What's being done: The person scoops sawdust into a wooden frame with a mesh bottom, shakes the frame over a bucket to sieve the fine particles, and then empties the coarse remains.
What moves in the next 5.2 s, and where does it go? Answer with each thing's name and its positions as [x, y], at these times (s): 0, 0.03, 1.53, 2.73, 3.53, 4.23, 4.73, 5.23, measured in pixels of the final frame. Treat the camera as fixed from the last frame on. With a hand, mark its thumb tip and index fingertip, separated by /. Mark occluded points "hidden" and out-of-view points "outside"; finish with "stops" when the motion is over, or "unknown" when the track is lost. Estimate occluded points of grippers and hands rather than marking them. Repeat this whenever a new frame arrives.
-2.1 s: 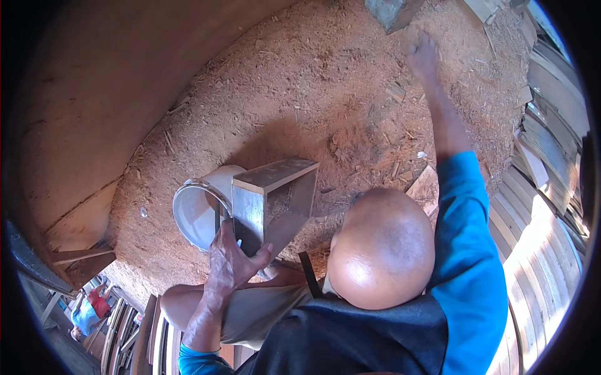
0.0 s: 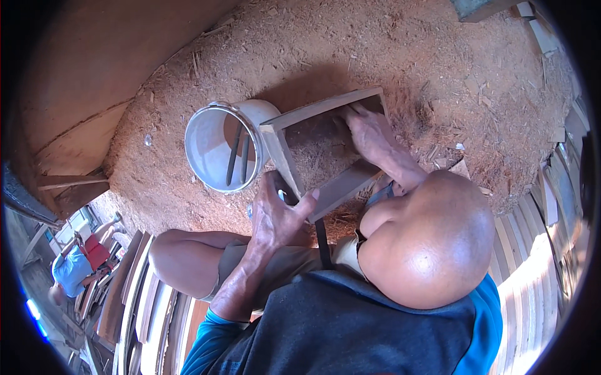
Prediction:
wooden sieve frame with mesh bottom: [324, 152] [324, 152] [350, 148] [345, 158] [345, 145] [332, 163] [339, 161] [345, 155]
blue-handled scraper: [282, 194] [282, 194] [313, 199] [311, 206] [315, 189] [299, 214] [306, 210] [309, 200]
left hand: [313, 195]/[284, 179] [314, 194]/[285, 178] [335, 192]/[324, 191] [326, 204]/[320, 199] [332, 187]/[325, 188] [313, 211]/[311, 211] [319, 210]/[316, 210] [328, 199]/[319, 199]
right hand: [349, 125]/[343, 114] [351, 125]/[346, 115] [386, 42]/[396, 23] [368, 64]/[377, 31] [359, 142]/[364, 107] [376, 45]/[395, 5] [364, 63]/[371, 37] [382, 101]/[386, 84]

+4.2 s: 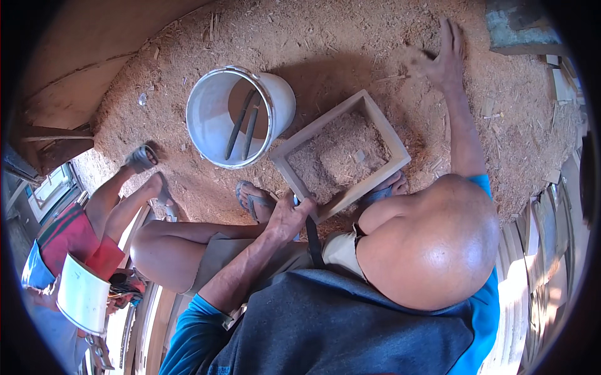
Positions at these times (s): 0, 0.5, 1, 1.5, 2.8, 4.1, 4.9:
wooden sieve frame with mesh bottom: [340, 155] [348, 154] [356, 150] [358, 146] [360, 148] [336, 151] [222, 114]
blue-handled scraper: [296, 200] [304, 197] [310, 187] [309, 185] [314, 178] [256, 193] [162, 164]
left hand: [313, 200]/[308, 199] [319, 200]/[313, 199] [330, 191]/[319, 188] [329, 188]/[318, 185] [329, 183]/[315, 177] [280, 194]/[282, 187] [182, 146]/[193, 145]
right hand: [413, 50]/[443, 19] [394, 63]/[409, 41] [410, 105]/[414, 91] [447, 35]/[461, 21] [416, 80]/[427, 62] [416, 103]/[427, 64] [243, 62]/[279, 16]

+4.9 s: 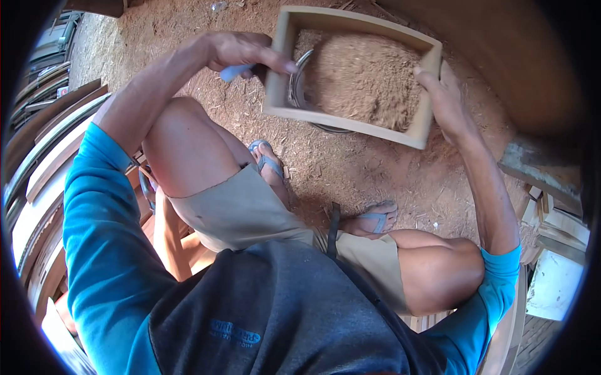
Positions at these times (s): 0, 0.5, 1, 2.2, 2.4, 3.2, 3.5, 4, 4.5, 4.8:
wooden sieve frame with mesh bottom: [353, 79] [348, 71] [354, 80] [335, 80] [342, 82] [341, 80] [331, 81] [336, 83] [358, 85] [348, 82]
blue-handled scraper: [240, 70] [239, 66] [241, 70] [248, 69] [247, 66] [249, 65] [243, 63] [244, 65] [260, 61] [247, 63]
left hand: [297, 71]/[280, 79] [286, 65]/[285, 66] [276, 76]/[287, 73] [296, 62]/[294, 67] [305, 56]/[308, 62] [301, 50]/[301, 60] [299, 55]/[298, 64] [297, 57]/[292, 66] [308, 55]/[302, 66] [295, 55]/[297, 61]
right hand: [416, 68]/[431, 57] [412, 77]/[427, 58] [419, 91]/[426, 72] [414, 80]/[415, 73] [421, 88]/[423, 82] [420, 75]/[417, 82] [418, 77]/[415, 83] [419, 80]/[418, 86] [427, 76]/[425, 82] [424, 76]/[422, 84]

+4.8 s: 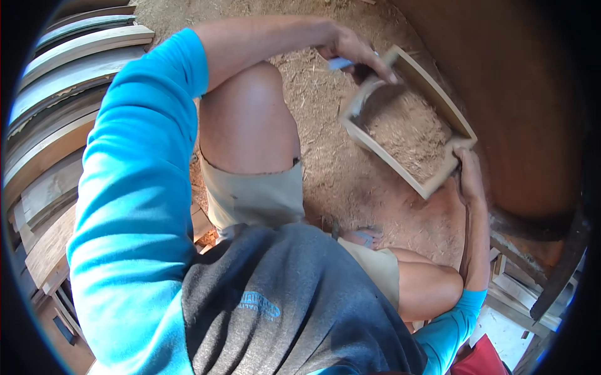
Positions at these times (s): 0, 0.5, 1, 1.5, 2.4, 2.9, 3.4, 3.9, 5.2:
wooden sieve frame with mesh bottom: [408, 124] [415, 127] [419, 129] [424, 126] [413, 125] [426, 128] [424, 124] [417, 117] [435, 109]
blue-handled scraper: [342, 64] [352, 73] [358, 75] [358, 70] [348, 70] [360, 76] [364, 72] [355, 62] [356, 61]
left hand: [399, 89]/[377, 85] [407, 92]/[384, 89] [408, 92]/[386, 89] [412, 88]/[384, 87] [407, 89]/[380, 86] [416, 86]/[396, 83] [423, 79]/[398, 79] [413, 74]/[388, 73] [408, 57]/[397, 58]
right hand: [459, 145]/[453, 149] [467, 134]/[456, 140] [465, 143]/[458, 147] [469, 138]/[462, 140] [460, 140]/[451, 144] [468, 134]/[457, 134] [471, 137]/[458, 138] [465, 139]/[453, 135] [493, 128]/[479, 121]

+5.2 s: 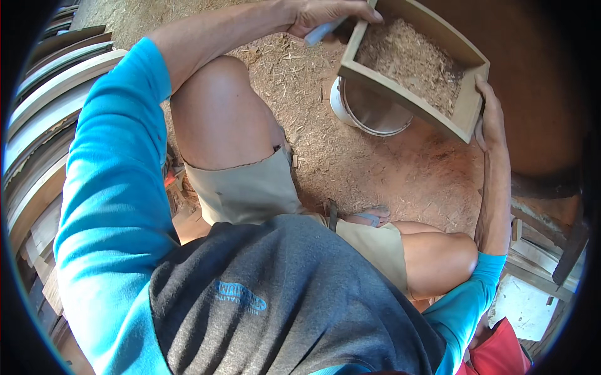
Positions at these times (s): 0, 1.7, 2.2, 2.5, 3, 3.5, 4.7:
wooden sieve frame with mesh bottom: [415, 66] outside [475, 87] [450, 146] [415, 169] [397, 171] [395, 167]
blue-handled scraper: [322, 32] outside [478, 81] [426, 137] [390, 150] [375, 149] [379, 142]
left hand: [373, 15]/[365, 22] outside [482, 129]/[452, 29] [438, 176]/[426, 120] [405, 186]/[389, 145] [388, 182]/[376, 147] [389, 171]/[380, 133]
right hand: [480, 74]/[464, 72] [461, 177]/[472, 177] [478, 144]/[489, 142] [457, 144]/[468, 144] [450, 148]/[462, 146] [466, 192]/[473, 199] [450, 220]/[457, 227]

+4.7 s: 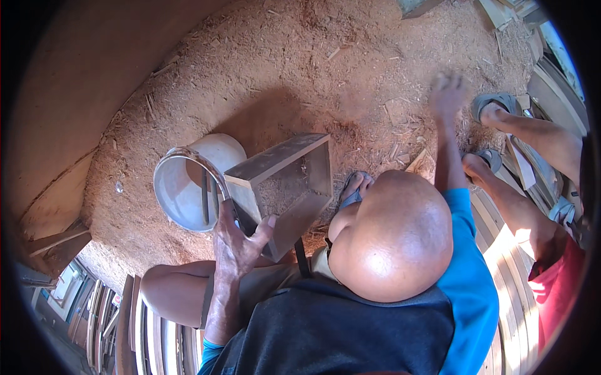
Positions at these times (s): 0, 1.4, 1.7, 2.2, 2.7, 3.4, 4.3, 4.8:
wooden sieve frame with mesh bottom: [282, 192] [278, 197] [291, 194] [313, 181] [309, 183] [304, 200] [309, 184] [309, 191]
blue-handled scraper: [237, 221] [240, 235] [246, 240] [274, 222] [275, 221] [262, 243] [269, 224] [268, 230]
small square wood block: hidden [392, 65] [385, 58] [284, 67] stops
left hand: [271, 222]/[235, 201] [273, 238]/[235, 215] [281, 237]/[249, 219] [295, 218]/[276, 210] [295, 217]/[279, 210] [282, 241]/[270, 233] [286, 223]/[277, 218] [287, 227]/[281, 223]
right hand: [434, 74]/[450, 67] [400, 56]/[409, 50] [385, 53]/[401, 47] [329, 73]/[336, 52] [315, 172]/[309, 145] [375, 47]/[393, 26] [339, 83]/[345, 66] [338, 99]/[344, 77]

